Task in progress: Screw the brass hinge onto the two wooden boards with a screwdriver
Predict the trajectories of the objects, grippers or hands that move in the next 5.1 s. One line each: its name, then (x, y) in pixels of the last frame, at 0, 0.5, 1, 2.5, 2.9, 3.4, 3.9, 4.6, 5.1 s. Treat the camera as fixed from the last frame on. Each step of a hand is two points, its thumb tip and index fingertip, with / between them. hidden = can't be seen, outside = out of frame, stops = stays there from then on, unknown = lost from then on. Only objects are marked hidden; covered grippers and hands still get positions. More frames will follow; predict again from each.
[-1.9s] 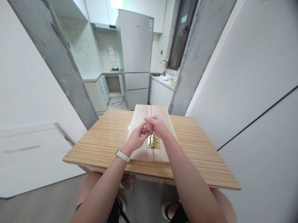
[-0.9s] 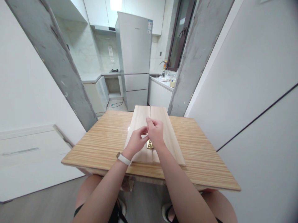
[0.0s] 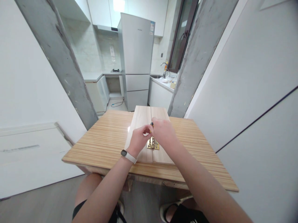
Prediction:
left hand: (152, 134)/(153, 132) (152, 134)/(153, 130) (152, 134)/(153, 133) (152, 134)/(151, 133) (152, 134)/(154, 126) (150, 133)/(148, 134) (152, 134)/(153, 127) (152, 135)/(151, 134) (154, 134)/(155, 126)
right hand: (149, 125)/(153, 127) (150, 130)/(148, 132) (148, 127)/(153, 125) (151, 127)/(152, 130) (155, 130)/(147, 129) (146, 128)/(153, 128) (152, 130)/(146, 129) (149, 127)/(153, 129) (155, 130)/(146, 124)

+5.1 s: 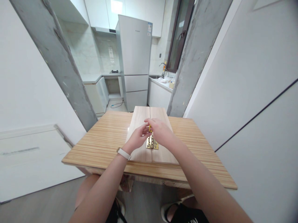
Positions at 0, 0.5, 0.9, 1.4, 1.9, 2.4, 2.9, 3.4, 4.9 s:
yellow and black screwdriver: (150, 129) (151, 127) (151, 133) (152, 127) (151, 135) (150, 130) (164, 129) (178, 139) (162, 132)
small dark screw: hidden hidden hidden hidden hidden hidden (151, 141) (136, 131) (138, 133)
left hand: (153, 134)/(154, 125) (149, 135)/(149, 134) (151, 134)/(153, 132) (150, 134)/(149, 134) (150, 139)/(151, 135) (149, 141)/(150, 141) (151, 139)/(153, 141) (136, 130)/(136, 132) (137, 145)/(139, 144)
right hand: (153, 130)/(145, 124) (146, 127)/(152, 127) (150, 128)/(147, 128) (148, 129)/(151, 122) (151, 130)/(147, 127) (155, 133)/(145, 124) (169, 130)/(163, 121) (180, 139)/(181, 134) (163, 122)/(162, 131)

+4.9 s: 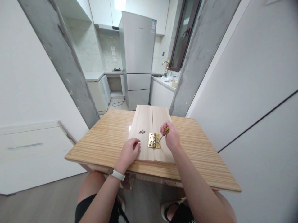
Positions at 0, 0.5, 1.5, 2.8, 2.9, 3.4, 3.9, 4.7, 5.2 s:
yellow and black screwdriver: (165, 132) (161, 130) (163, 127) hidden hidden (159, 130) (157, 131) (162, 128) (162, 129)
left hand: (139, 144)/(141, 143) (150, 137)/(152, 135) (158, 137)/(162, 136) (156, 137)/(158, 135) (156, 137)/(157, 135) (161, 135)/(162, 133) (158, 137)/(160, 136) unknown
right hand: (166, 122)/(165, 130) (164, 117)/(162, 128) (162, 118)/(161, 124) (156, 118)/(158, 129) (153, 118)/(158, 129) (155, 117)/(157, 124) (157, 116)/(161, 127) (159, 121)/(159, 129) (157, 117)/(166, 125)

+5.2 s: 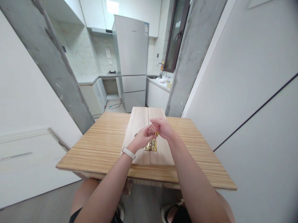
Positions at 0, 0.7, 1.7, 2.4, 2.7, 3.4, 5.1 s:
left hand: (159, 137)/(159, 130) (154, 140)/(157, 133) (153, 138)/(155, 137) (155, 136)/(157, 129) unknown
right hand: (150, 120)/(160, 127) (155, 121)/(155, 132) (149, 124)/(150, 132) (150, 120)/(153, 127) (150, 124)/(153, 127) (150, 119)/(154, 126) (149, 123)/(151, 132)

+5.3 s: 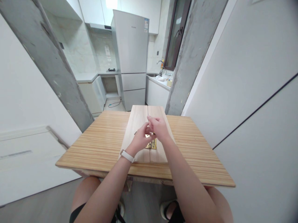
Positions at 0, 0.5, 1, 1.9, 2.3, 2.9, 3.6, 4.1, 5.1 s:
yellow and black screwdriver: (153, 131) (155, 129) (156, 127) (157, 129) (154, 130) (156, 128) (154, 128) (155, 125) (158, 126)
right hand: (147, 116)/(154, 127) (152, 120)/(152, 121) (150, 120)/(152, 129) (150, 122)/(152, 128) (146, 118)/(155, 127) (150, 121)/(152, 126) (151, 119)/(153, 121) (153, 126)/(154, 127) (154, 128)/(154, 124)

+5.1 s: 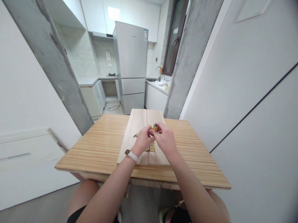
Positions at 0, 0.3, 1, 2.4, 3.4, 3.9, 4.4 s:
yellow and black screwdriver: (156, 129) (155, 129) (157, 129) (156, 131) (168, 137) (154, 136) (152, 137)
left hand: (154, 136)/(154, 134) (156, 136)/(157, 128) (157, 136)/(156, 133) (154, 143)/(155, 144) (132, 135)/(133, 132) (131, 143)/(132, 140) (132, 144)/(134, 141)
right hand: (152, 130)/(153, 127) (155, 130)/(152, 123) (154, 129)/(154, 125) (155, 133)/(153, 125) (168, 136)/(170, 131) (155, 127)/(153, 135) (154, 127)/(152, 136)

